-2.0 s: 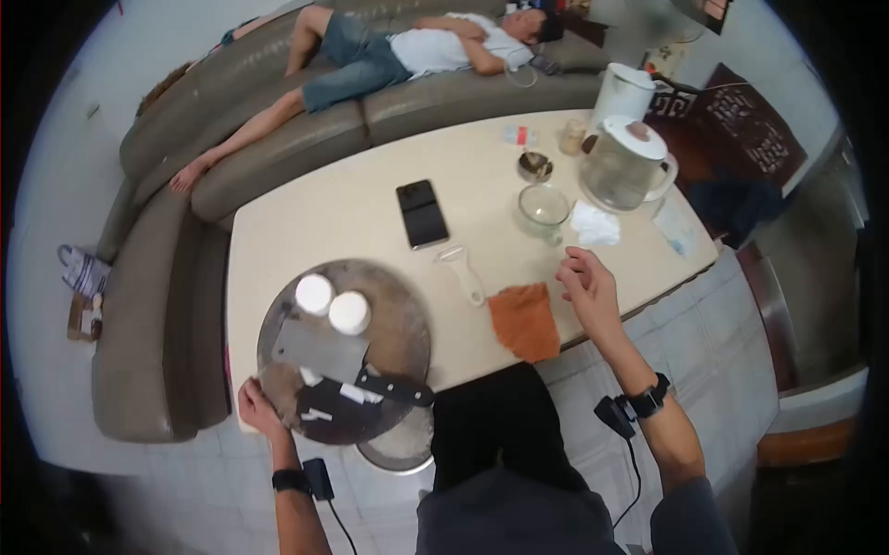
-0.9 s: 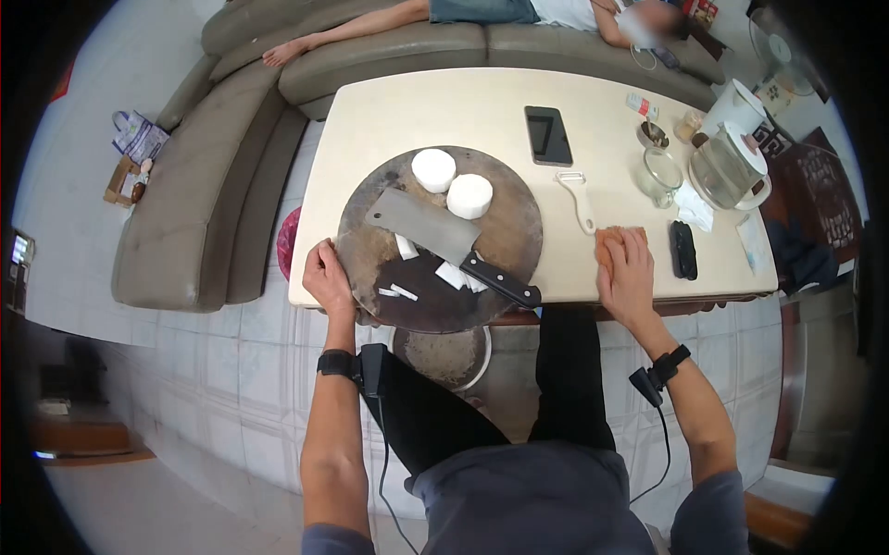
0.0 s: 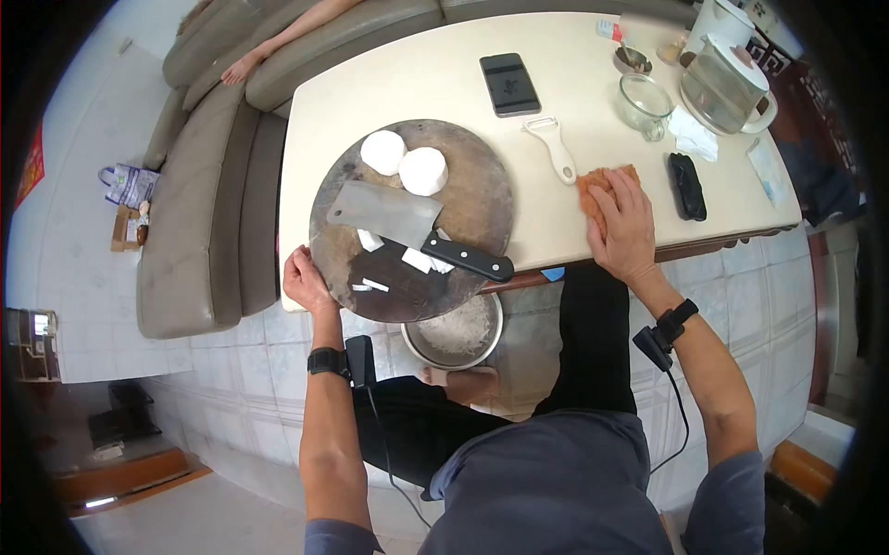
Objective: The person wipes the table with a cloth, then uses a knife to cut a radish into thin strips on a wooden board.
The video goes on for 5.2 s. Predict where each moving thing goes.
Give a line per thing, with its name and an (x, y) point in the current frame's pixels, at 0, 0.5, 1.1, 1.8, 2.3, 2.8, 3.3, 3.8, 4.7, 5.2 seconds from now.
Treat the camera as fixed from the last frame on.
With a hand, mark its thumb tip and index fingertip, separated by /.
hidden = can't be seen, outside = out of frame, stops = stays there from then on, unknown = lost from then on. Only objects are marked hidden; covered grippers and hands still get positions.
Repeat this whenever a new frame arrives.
round metal basin: (451, 323) (451, 323) (460, 342) (489, 351) (511, 358) (475, 353) stops
left hand: (294, 250)/(303, 246) (296, 253)/(297, 247) (412, 342)/(402, 341) (419, 345)/(413, 341) (442, 358)/(446, 356) (306, 327)/(302, 319) (325, 226)/(310, 206) (317, 216)/(308, 201) (278, 230)/(292, 223) (288, 225)/(295, 219)
right hand: (596, 221)/(597, 187) (593, 222)/(595, 188) (595, 222)/(595, 186) (598, 225)/(593, 188) (598, 225)/(593, 187) (595, 229)/(594, 188) (592, 229)/(592, 189) (556, 213)/(555, 168) stops

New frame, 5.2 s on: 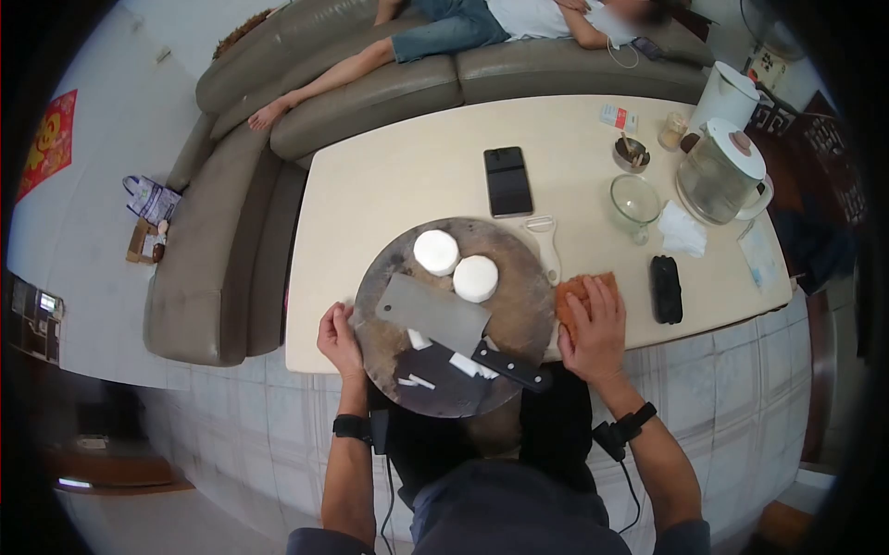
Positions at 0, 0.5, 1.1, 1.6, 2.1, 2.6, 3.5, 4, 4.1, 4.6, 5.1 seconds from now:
cleaver with black handle: (454, 325) (454, 325) (454, 325) (450, 321) (449, 307) (457, 382) (459, 390) (456, 401) (446, 397) (435, 381) (411, 375)
left hand: (334, 310)/(338, 303) (339, 312)/(343, 304) (339, 312)/(341, 304) (396, 407)/(389, 396) (432, 408)/(424, 389) stops
right hand: (565, 331)/(571, 296) (565, 329)/(565, 298) (566, 332)/(569, 298) (502, 383)/(476, 350) (493, 366)/(479, 337) (501, 435)/(502, 419) (499, 436)/(502, 424) (510, 449)/(504, 431) (498, 441)/(492, 427) (484, 429)/(482, 418) (463, 421)/(461, 410)

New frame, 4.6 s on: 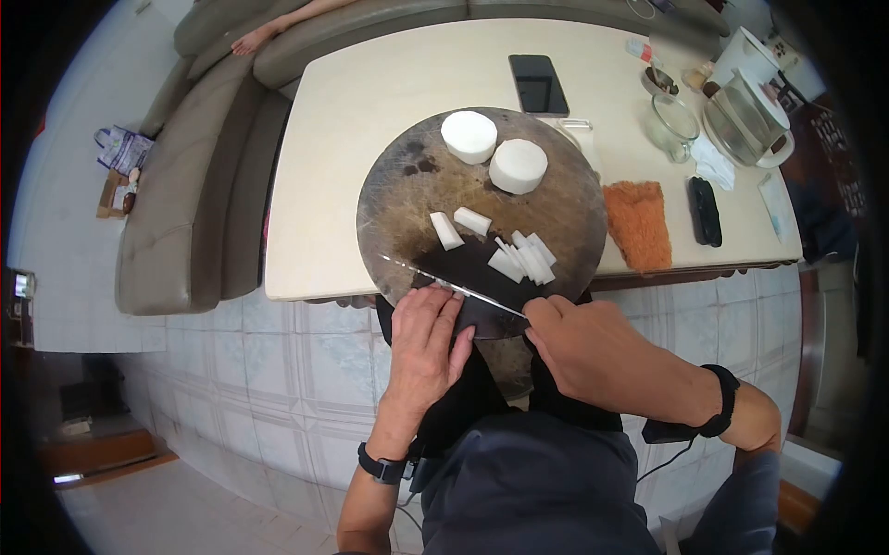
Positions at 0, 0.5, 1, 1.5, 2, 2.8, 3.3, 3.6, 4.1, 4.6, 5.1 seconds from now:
cleaver with black handle: (469, 293) (435, 286) (456, 281) (456, 295) (456, 303) (472, 256) (501, 264) (504, 290) (502, 347) (519, 332) (517, 340)
thin white radish slice: (454, 287) (454, 287) (454, 287) (454, 287) (454, 287) (454, 287) (454, 287) (454, 287) (449, 318) (443, 349) (448, 356)
small white radish slice: (432, 294) (432, 294) (432, 294) hidden hidden hidden (436, 334) (431, 347) (430, 346) (440, 352) (446, 358)
left hand: (468, 332)/(459, 298) (468, 332)/(459, 300) (449, 338)/(433, 311) (448, 335)/(434, 302) (450, 337)/(434, 306) (388, 324)/(400, 291) (407, 330)/(424, 313) (401, 343)/(418, 329) (400, 338)/(415, 322) (412, 332)/(418, 328) (424, 341)/(425, 335)
right hand: (549, 348)/(550, 331) (519, 340)/(518, 323) (519, 329)/(535, 321) (532, 340)/(532, 331) (541, 347)/(534, 333) (521, 324)/(532, 341) (542, 337)/(549, 348) (576, 356)/(581, 347) (551, 403)/(553, 385) (565, 397)/(576, 395) (565, 402)/(575, 401)

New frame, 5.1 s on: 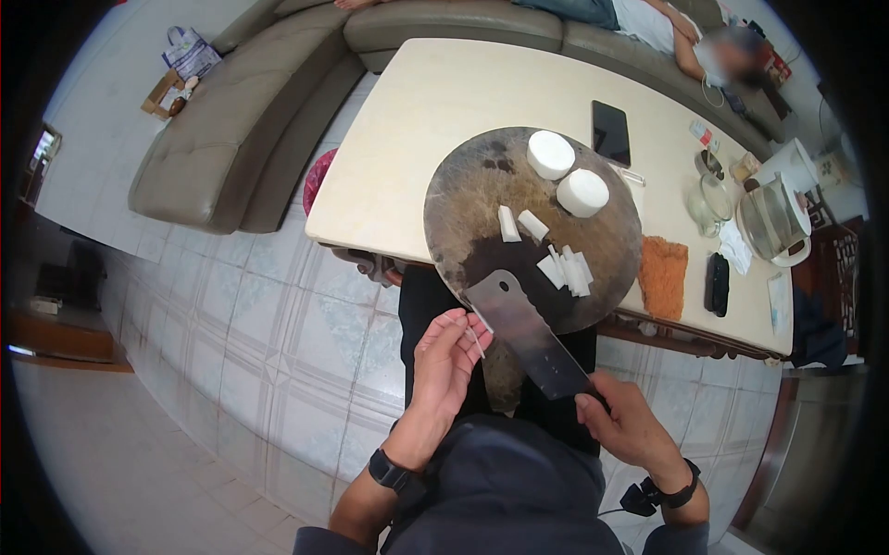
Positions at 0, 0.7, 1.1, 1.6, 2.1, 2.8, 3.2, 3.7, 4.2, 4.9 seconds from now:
cleaver with black handle: (535, 345) (565, 347) (579, 344) (605, 328) (620, 323) (611, 321) (569, 323) (556, 333) (531, 288) (519, 282)
thin white radish slice: (475, 339) (507, 352) hidden hidden hidden hidden hidden hidden hidden hidden
small white radish slice: (472, 340) (503, 353) hidden hidden hidden hidden hidden hidden hidden hidden
flat white radish slices: (550, 272) (550, 272) (550, 272) (550, 272) (552, 275) (523, 300) (524, 296) hidden hidden hidden
left hand: (460, 317)/(461, 312) (496, 350)/(503, 338) (492, 348)/(496, 334) (534, 323)/(541, 299) (552, 294)/(555, 265) (525, 314)/(529, 289) (523, 319)/(532, 304) (510, 327)/(520, 312) stops
right hand: (579, 401)/(585, 404) (602, 414)/(604, 412) (611, 413)/(611, 408) (632, 397)/(632, 394) (643, 393)/(643, 391) (638, 393)/(638, 384) (607, 390)/(616, 376) (599, 403)/(607, 375) (576, 368)/(583, 348) (564, 364)/(570, 345)

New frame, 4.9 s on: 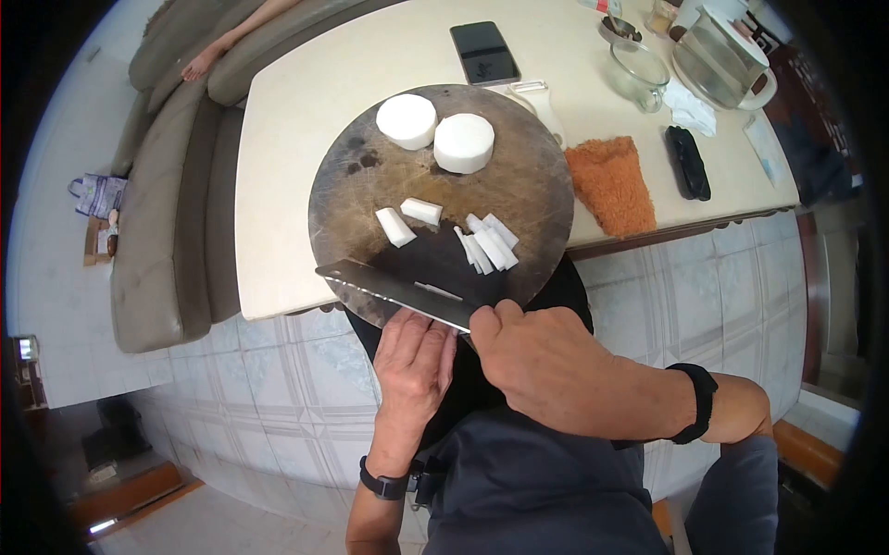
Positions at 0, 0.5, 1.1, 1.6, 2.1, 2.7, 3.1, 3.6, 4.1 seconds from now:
cleaver with black handle: (413, 298) (442, 309) (434, 308) (404, 302) (427, 310) (427, 315) (399, 305) (425, 316) (419, 308)
flat white radish slices: hidden hidden (451, 302) (441, 298) (456, 308) (448, 305) (432, 300) (449, 308) (443, 303)
right hand: (507, 364)/(503, 344) (542, 373)/(534, 354) (532, 367)/(523, 350) (501, 356)/(492, 339) (524, 370)/(514, 353) (527, 371)/(517, 354) (498, 358)/(491, 341) (522, 368)/(511, 353) (519, 358)/(512, 344)

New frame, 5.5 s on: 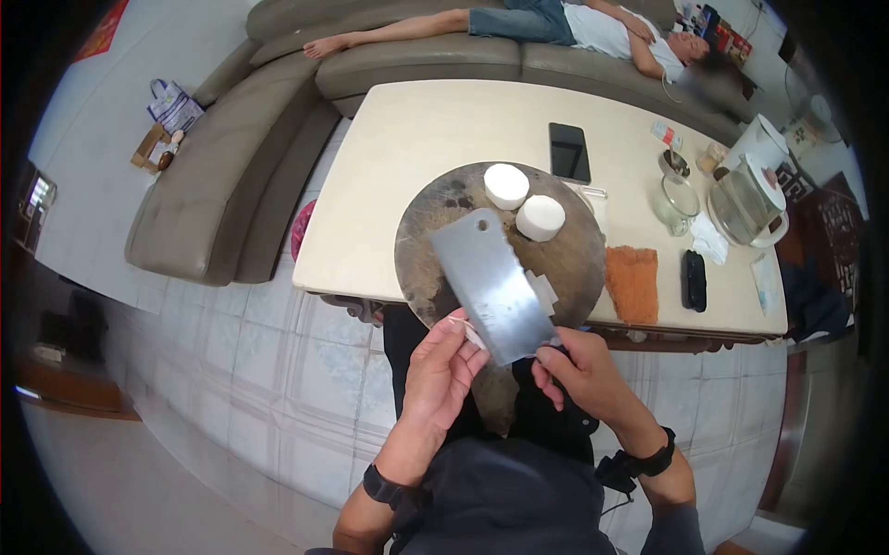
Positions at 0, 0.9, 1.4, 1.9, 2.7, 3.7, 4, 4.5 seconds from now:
cleaver with black handle: (503, 298) (523, 367) (515, 385) (544, 366) (592, 342) (552, 355) (548, 352) (539, 353)
flat white radish slices: (471, 333) (465, 368) (465, 367) (487, 380) hidden hidden hidden hidden
narrow white radish strip: (521, 292) (521, 292) (521, 292) (521, 292) (524, 294) (485, 333) (474, 328) (472, 326)
left hand: (455, 324)/(468, 310) (443, 353)/(459, 350) (462, 363)/(460, 352) (476, 378)/(481, 367) (526, 321)/(534, 274) (486, 344)/(484, 330) (466, 334)/(468, 325) (462, 340)/(460, 326)
right hand: (538, 354)/(540, 368) (569, 418)/(578, 410) (558, 436)/(567, 429) (580, 426)/(589, 425) (614, 408)/(617, 410) (587, 419)/(591, 410) (584, 416)/(587, 400) (578, 414)/(582, 400)

